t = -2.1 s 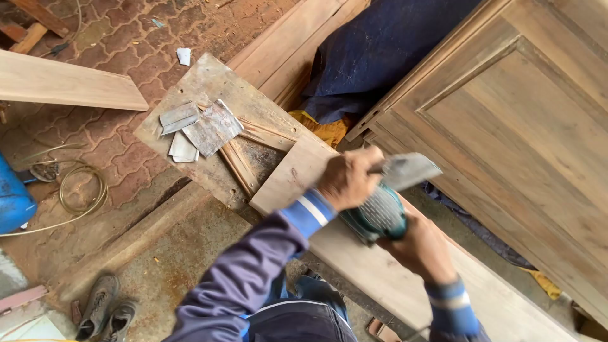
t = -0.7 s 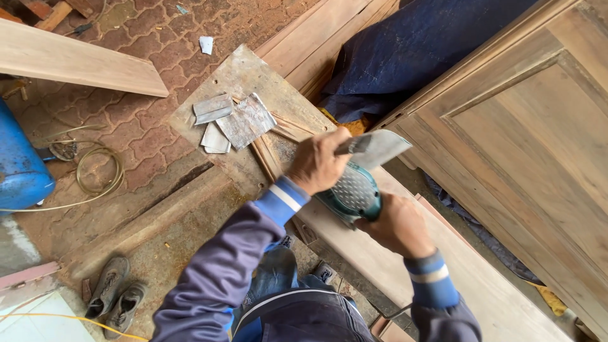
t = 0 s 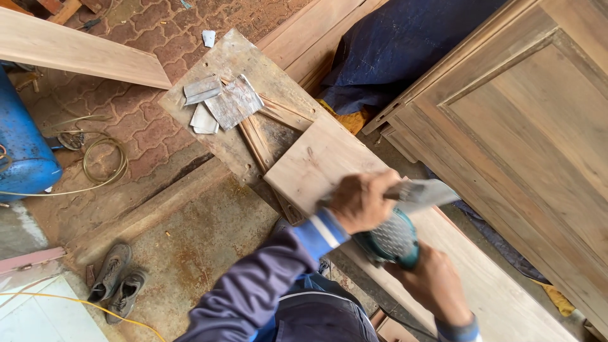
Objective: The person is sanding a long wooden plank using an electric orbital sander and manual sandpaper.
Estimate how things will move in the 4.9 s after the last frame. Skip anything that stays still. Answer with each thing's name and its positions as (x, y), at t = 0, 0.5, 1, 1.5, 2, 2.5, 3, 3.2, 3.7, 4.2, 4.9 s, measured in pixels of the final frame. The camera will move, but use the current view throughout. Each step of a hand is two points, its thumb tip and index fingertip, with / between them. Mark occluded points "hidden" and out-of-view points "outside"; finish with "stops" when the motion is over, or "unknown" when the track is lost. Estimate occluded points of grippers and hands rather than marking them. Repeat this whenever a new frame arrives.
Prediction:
teal electric orbital sander: (388, 236) (476, 330) (422, 303) (468, 338) outside outside (448, 322) (428, 306) outside outside outside
grey sandpaper sheet with blue edge: (423, 194) (542, 313) (453, 270) (502, 305) outside outside (476, 281) (454, 261) outside outside outside
left hand: (390, 189)/(386, 190) (505, 307)/(509, 290) (419, 260)/(433, 258) (470, 296)/(481, 295) outside outside (438, 279)/(434, 275) (423, 261)/(415, 258) outside outside outside
right hand: (390, 265)/(403, 259) outside/(477, 341) (416, 328)/(429, 306) outside/(478, 339) outside outside outside/(462, 330) (430, 338)/(447, 316) outside outside outside

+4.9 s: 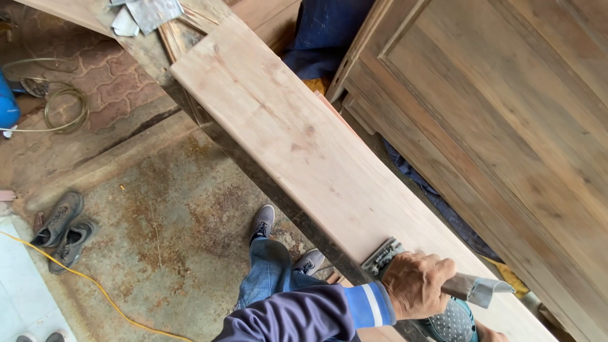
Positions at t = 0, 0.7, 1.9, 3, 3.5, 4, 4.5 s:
teal electric orbital sander: (442, 315) (316, 141) (394, 187) (391, 191) (434, 266) (333, 154) (299, 131)
grey sandpaper sheet with blue edge: (475, 288) (337, 92) (424, 138) (424, 144) (469, 223) (360, 101) (318, 78)
left hand: (443, 285)/(443, 273) (312, 93)/(306, 91) (398, 146)/(391, 135) (400, 146)/(390, 140) (441, 226)/(436, 214) (337, 105)/(329, 98) (293, 84)/(286, 79)
right hand: (439, 338)/(451, 311) (320, 170)/(335, 154) (395, 219)/(411, 212) (390, 221)/(405, 213) (436, 301)/(451, 285) (334, 182)/(348, 171) (303, 163)/(321, 152)

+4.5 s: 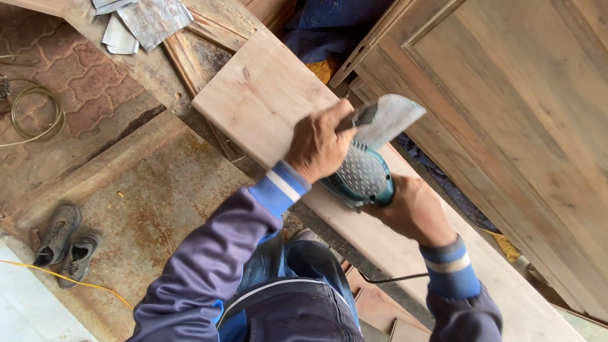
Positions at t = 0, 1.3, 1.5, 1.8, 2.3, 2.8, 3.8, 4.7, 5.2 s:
teal electric orbital sander: (359, 174) (324, 176) (255, 96) (211, 62) (279, 81) (322, 92) (408, 24) (275, 109) (512, 292)
grey sandpaper sheet with blue edge: (386, 118) (387, 156) (310, 85) (246, 31) (393, 151) (354, 105) (424, 76) (289, 58) (504, 234)
left hand: (355, 123)/(347, 117) (347, 160)/(346, 155) (271, 92)/(265, 92) (218, 29)/(210, 32) (362, 155)/(360, 151) (316, 109)/(324, 98) (385, 81)/(388, 71) (271, 56)/(264, 54) (491, 223)/(481, 221)
right hand: (363, 206)/(378, 190) (360, 231)/(377, 220) (290, 162)/(308, 144) (247, 119)/(259, 106) (372, 236)/(391, 229) (331, 184)/(348, 171) (383, 163)/(400, 150) (309, 157)/(319, 144) (462, 304)/(470, 293)

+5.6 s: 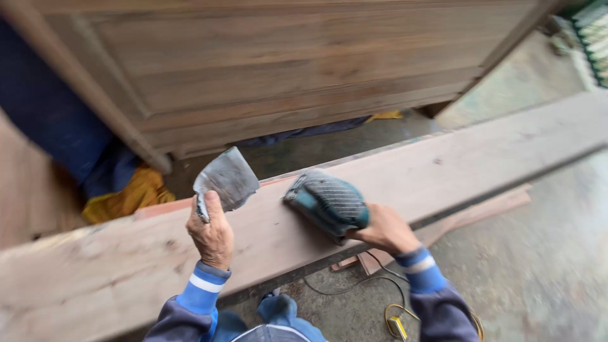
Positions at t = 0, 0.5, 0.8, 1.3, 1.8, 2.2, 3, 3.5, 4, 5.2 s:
teal electric orbital sander: (329, 203) (328, 196) (308, 208) stops
grey sandpaper sheet with blue edge: (226, 181) (157, 300) (17, 340) (42, 303) (63, 270) (86, 296) outside (20, 320) outside (60, 324)
small folded grey sandpaper: hidden hidden hidden hidden hidden hidden (121, 287) (127, 288) (205, 274) (193, 309)
left hand: (205, 196)/(210, 199) (147, 322)/(144, 311) outside (48, 316)/(60, 289) (81, 291)/(76, 267) (67, 300)/(97, 286) outside/(16, 302) outside/(29, 301) outside outside/(72, 317)
right hand: (346, 233)/(354, 222) (379, 189)/(388, 187) unknown

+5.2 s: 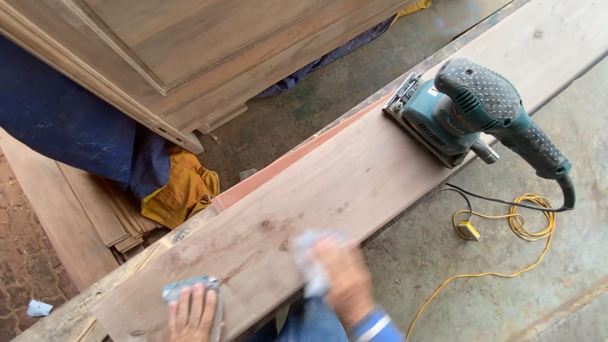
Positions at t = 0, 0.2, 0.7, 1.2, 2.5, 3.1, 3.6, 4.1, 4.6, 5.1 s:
grey sandpaper sheet with blue edge: (194, 302) (204, 291) (208, 289) (199, 285) (213, 273) (342, 242) (237, 286) (224, 285) (231, 285) (227, 288)
small folded grey sandpaper: (318, 258) (413, 194) (387, 207) (394, 208) (388, 208) (422, 191) (328, 226) (319, 178) (345, 150) (363, 137)
left hand: (215, 319)/(201, 293) (230, 307)/(221, 281) (233, 303)/(223, 279) (226, 310)/(216, 280) (236, 295)/(229, 265) (341, 265)/(361, 232) (257, 282)/(261, 273) (235, 295)/(241, 279) (240, 303)/(246, 277) (233, 317)/(241, 278)
right hand: (322, 268)/(317, 250) (386, 214)/(385, 202) (377, 220)/(375, 204) (388, 221)/(393, 202) (379, 216)/(373, 211) (413, 203)/(418, 182) (338, 228)/(339, 201) (328, 189)/(317, 168) (339, 175)/(335, 146) (350, 165)/(348, 138)

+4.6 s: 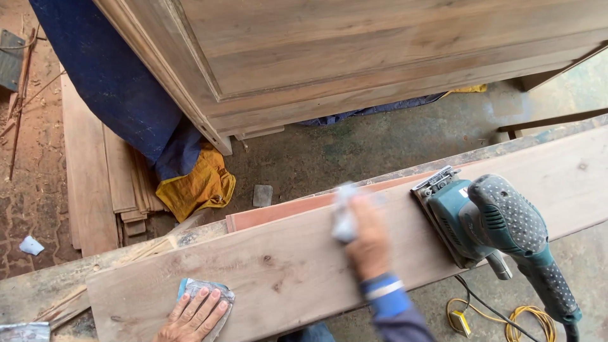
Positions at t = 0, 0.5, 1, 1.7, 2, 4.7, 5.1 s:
grey sandpaper sheet with blue edge: (206, 304) (202, 306) (197, 303) (267, 255) (313, 232) (172, 282) (199, 290)
small folded grey sandpaper: (351, 212) (372, 205) (385, 213) (397, 218) (395, 218) (312, 296) (361, 231)
left hand: (209, 325)/(223, 302) (198, 335)/(218, 301) (194, 327)/(214, 297) (272, 269)/(289, 248) (308, 256)/(331, 227) (194, 288)/(199, 276) (190, 318)/(216, 283)
right hand: (339, 233)/(342, 206) (352, 226)/(357, 202) (346, 231)/(356, 215) (390, 232)/(394, 211) (382, 237)/(389, 212) (309, 301)/(337, 284) (343, 241)/(360, 219)

